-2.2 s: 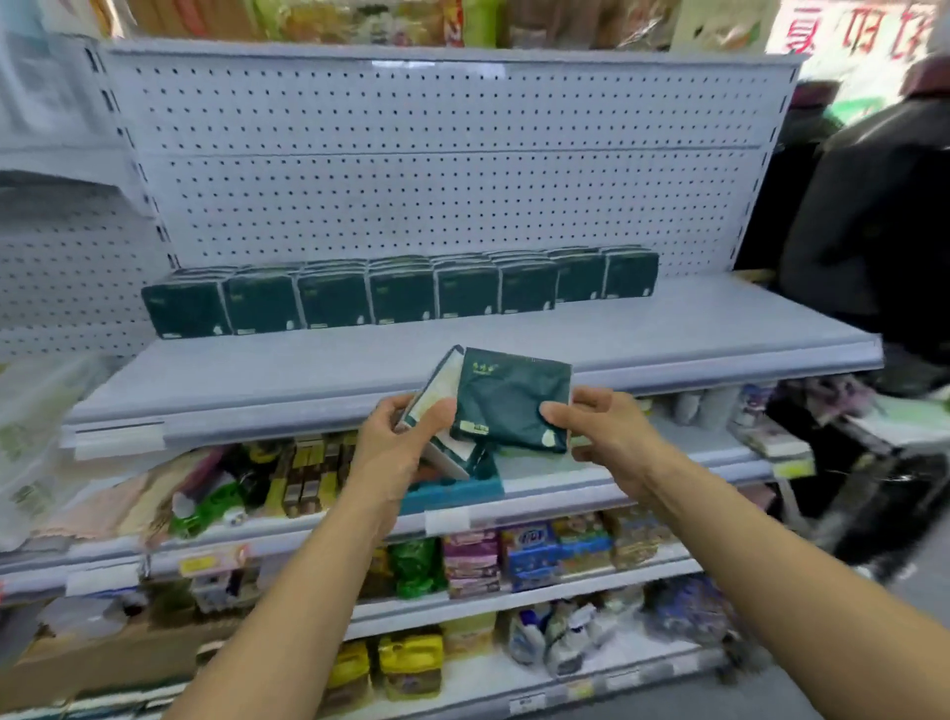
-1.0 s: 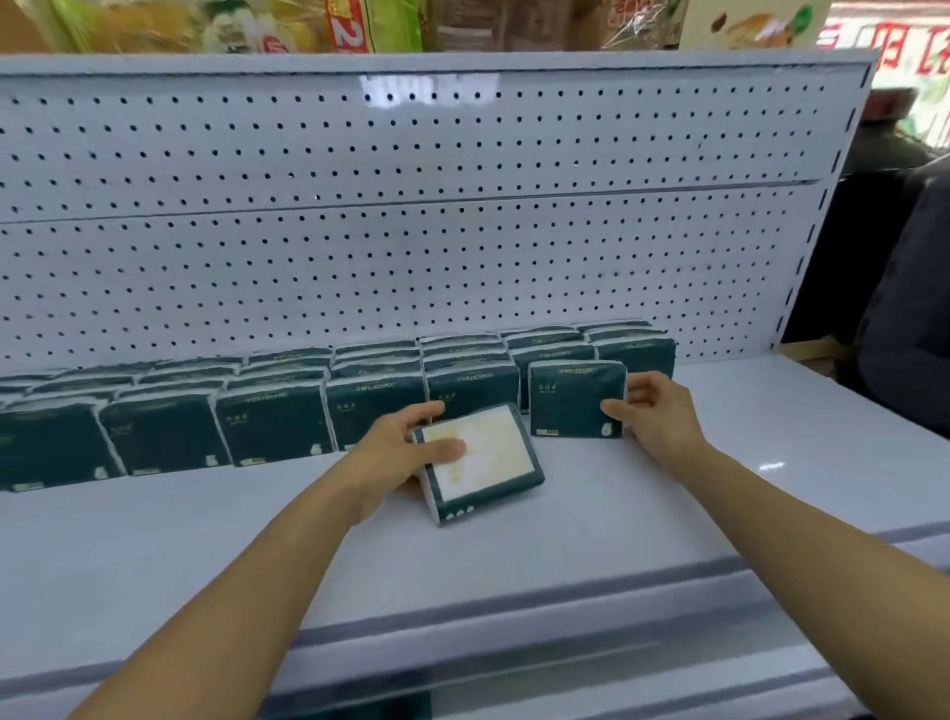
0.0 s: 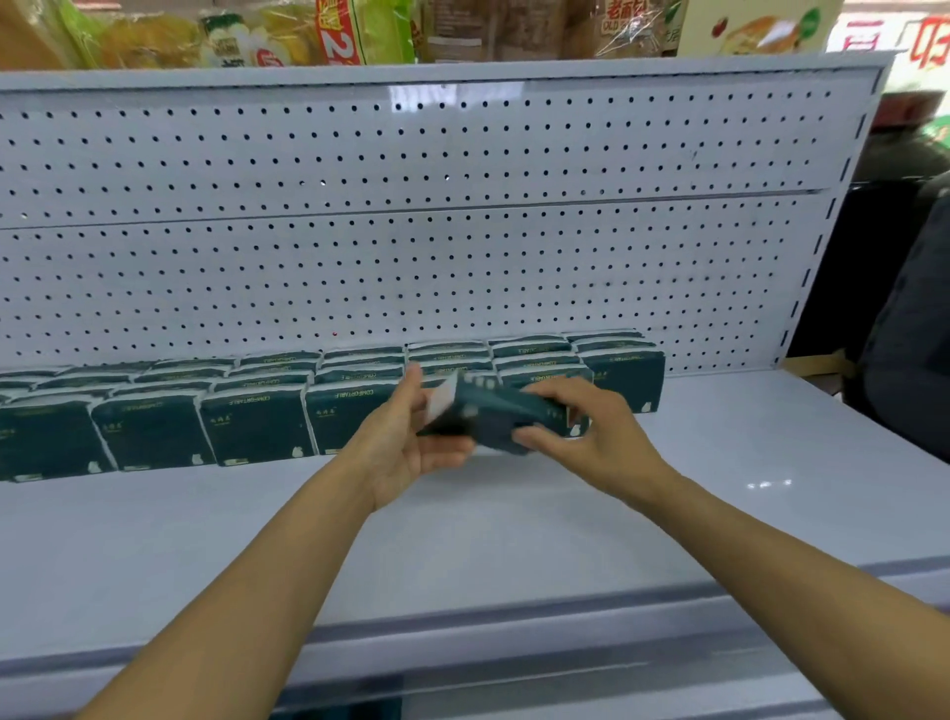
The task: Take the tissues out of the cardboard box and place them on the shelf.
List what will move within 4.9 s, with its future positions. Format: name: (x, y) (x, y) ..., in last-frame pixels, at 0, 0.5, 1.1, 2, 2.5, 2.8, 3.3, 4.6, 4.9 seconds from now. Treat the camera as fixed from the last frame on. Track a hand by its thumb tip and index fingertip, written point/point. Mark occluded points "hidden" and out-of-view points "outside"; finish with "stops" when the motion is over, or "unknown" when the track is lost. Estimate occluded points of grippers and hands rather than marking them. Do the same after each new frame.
dark green tissue pack: (497, 414) (551, 414) (667, 415) (629, 393) (638, 390) (638, 390) hidden hidden hidden
left hand: (426, 367)/(463, 400) (518, 386)/(510, 385) (563, 424)/(549, 347) (546, 415)/(541, 347) (465, 469)/(436, 401) outside/(23, 635) unknown
right hand: (519, 426)/(517, 397) (576, 411)/(585, 357) (700, 412)/(698, 403) (655, 389)/(670, 349) (568, 447)/(580, 380) (194, 699)/(211, 585) outside outside outside

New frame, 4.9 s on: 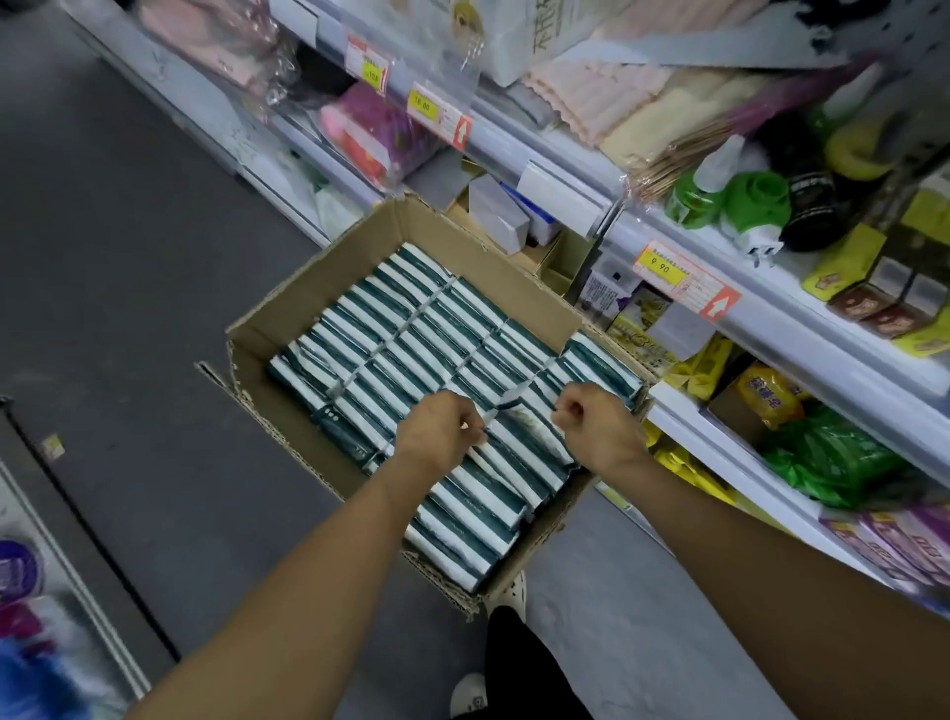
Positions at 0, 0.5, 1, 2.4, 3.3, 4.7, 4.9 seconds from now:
dark green tissue pack: (537, 420) (539, 396) (512, 420) (526, 165) outside outside outside
dark green tissue pack: (502, 468) (483, 446) (468, 463) (429, 4) outside outside outside
left hand: (479, 432)/(477, 433) (449, 392)/(447, 403) (446, 434)/(426, 419) (469, 46)/(469, 57) outside outside outside
right hand: (563, 409)/(566, 418) (562, 375)/(569, 393) (511, 398)/(534, 419) (636, 136)/(646, 128) outside outside outside

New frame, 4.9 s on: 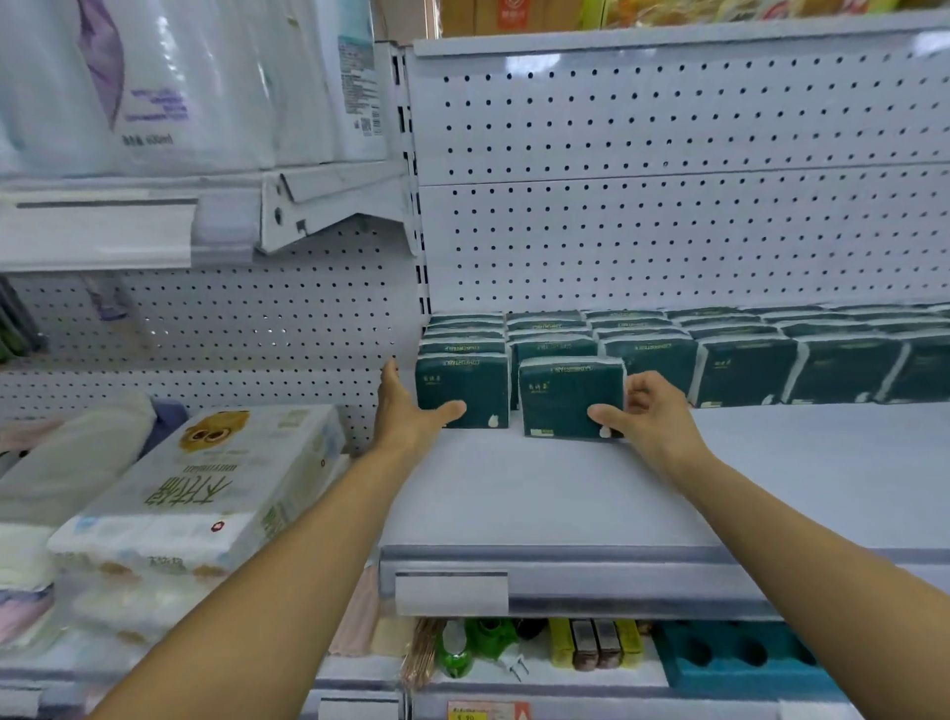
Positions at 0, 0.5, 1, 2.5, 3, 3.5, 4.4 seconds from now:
dark green tissue pack: (572, 398) (557, 387) stops
dark green tissue pack: hidden hidden hidden outside outside outside (503, 574)
dark green tissue pack: hidden hidden hidden outside outside outside (359, 692)
left hand: (463, 401)/(390, 359) (465, 396)/(423, 356) (461, 401)/(403, 339) outside outside outside (448, 635)/(401, 574)
right hand: (590, 411)/(615, 398) (579, 393)/(605, 381) (571, 399)/(604, 353) outside outside outside (506, 590)/(510, 579)

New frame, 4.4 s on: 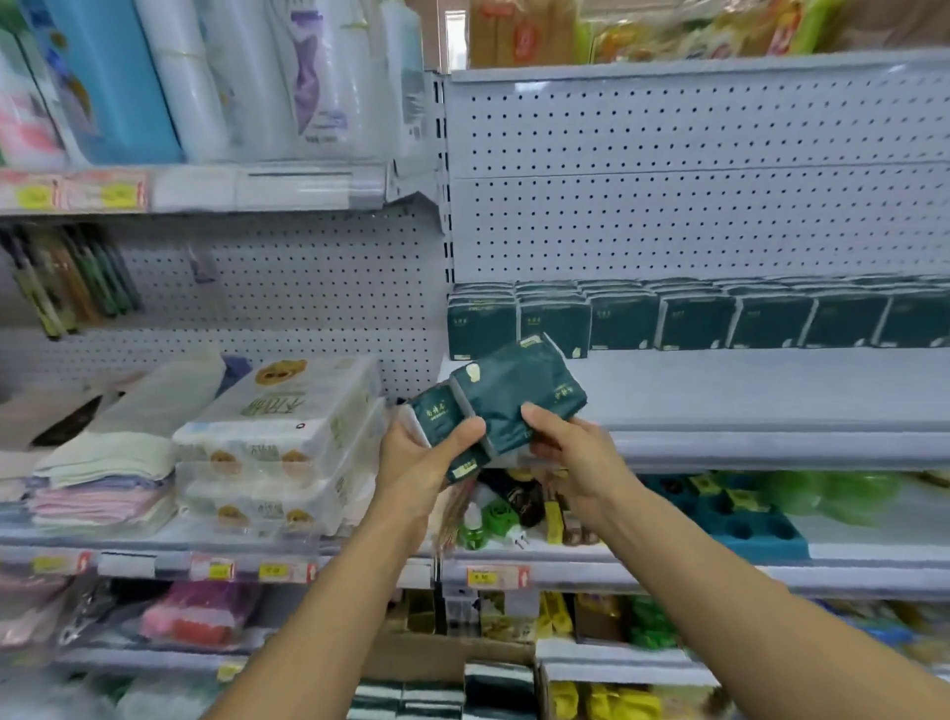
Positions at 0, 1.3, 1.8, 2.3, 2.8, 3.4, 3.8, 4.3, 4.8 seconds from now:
dark green tissue pack: (518, 390) (621, 328) (630, 329) stops
dark green tissue pack: (442, 430) (532, 347) (604, 343) (721, 344) (698, 331) stops
left hand: (485, 428)/(452, 411) (537, 339)/(515, 332) (591, 351)/(591, 328) (636, 345)/(649, 287) (615, 360)/(638, 298) (638, 354)/(640, 287) (586, 455)/(572, 406) outside/(432, 677) outside
right hand: (519, 412)/(520, 417) (623, 340)/(618, 296) (616, 345)/(611, 288) (735, 346)/(726, 310) (705, 339)/(702, 298) (708, 327)/(717, 284) (655, 447)/(662, 407) outside/(535, 719) outside

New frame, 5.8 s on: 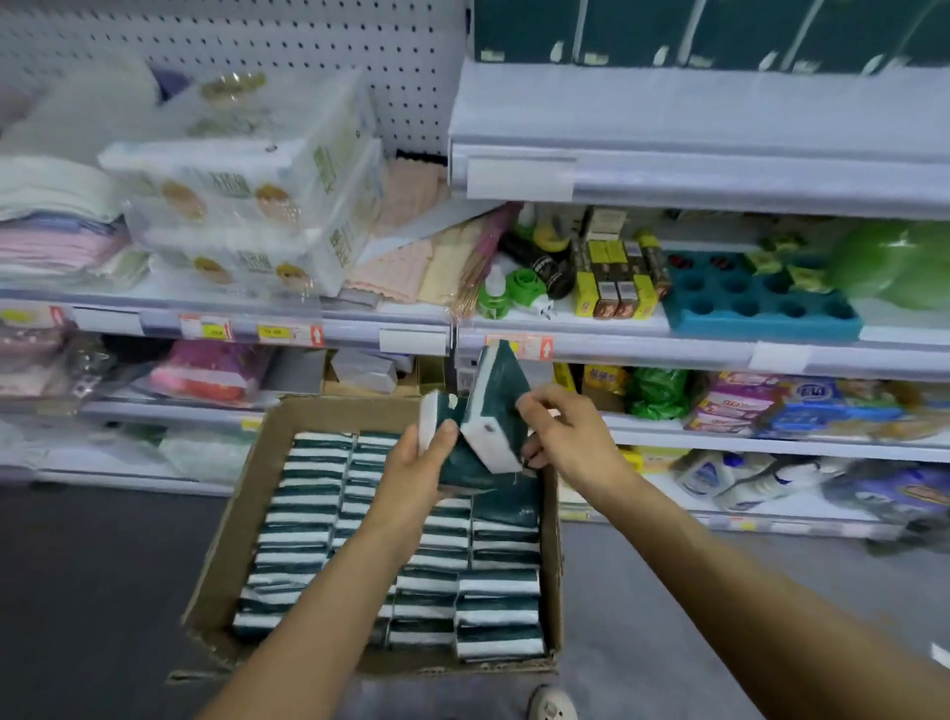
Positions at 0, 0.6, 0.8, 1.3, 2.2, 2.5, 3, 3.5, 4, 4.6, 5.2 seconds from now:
dark green tissue pack: (497, 407) (742, 188) (920, 79) outside outside stops
dark green tissue pack: (456, 444) (648, 244) (819, 110) (927, 32) outside outside outside outside outside stops
left hand: (455, 424)/(459, 420) (628, 189)/(637, 203) (783, 66)/(778, 86) (870, 10)/(854, 18) outside outside outside outside outside (909, 156)/(884, 93) (481, 502)/(465, 461)
right hand: (516, 400)/(517, 412) (748, 205)/(746, 150) outside/(927, 65) outside outside outside outside outside outside outside (552, 493)/(537, 461)

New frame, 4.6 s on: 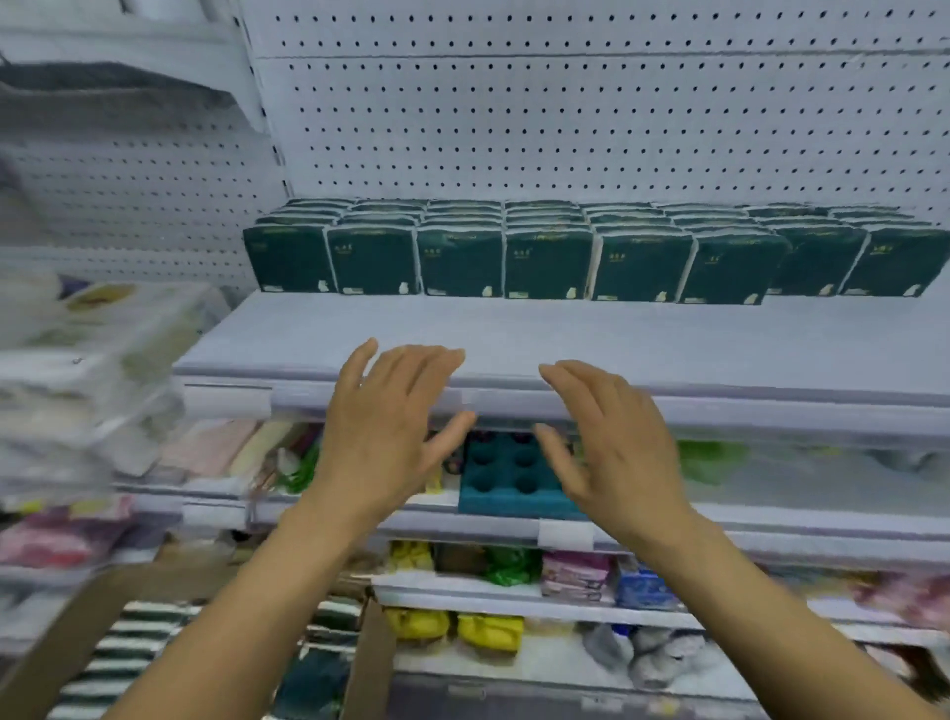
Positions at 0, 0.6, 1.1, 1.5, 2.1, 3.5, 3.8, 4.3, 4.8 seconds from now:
dark green tissue pack: (313, 683) (313, 683) (302, 686) (313, 677) (242, 620) outside (917, 324) (835, 276) (828, 273)
dark green tissue pack: hidden outside outside outside (167, 711) (894, 398) (839, 316) (791, 290) (819, 279)
left hand: (466, 411)/(451, 359) outside/(188, 669) outside outside (203, 669)/(199, 670) (834, 364)/(797, 365) (823, 288)/(738, 301) (768, 278)/(746, 278) (778, 267)/(758, 267)
right hand: (544, 422)/(548, 371) (260, 713)/(269, 668) outside/(323, 690) (323, 719)/(311, 643) (216, 633)/(262, 591) outside (938, 328)/outside (854, 281)/(878, 268) (860, 275)/(910, 237)

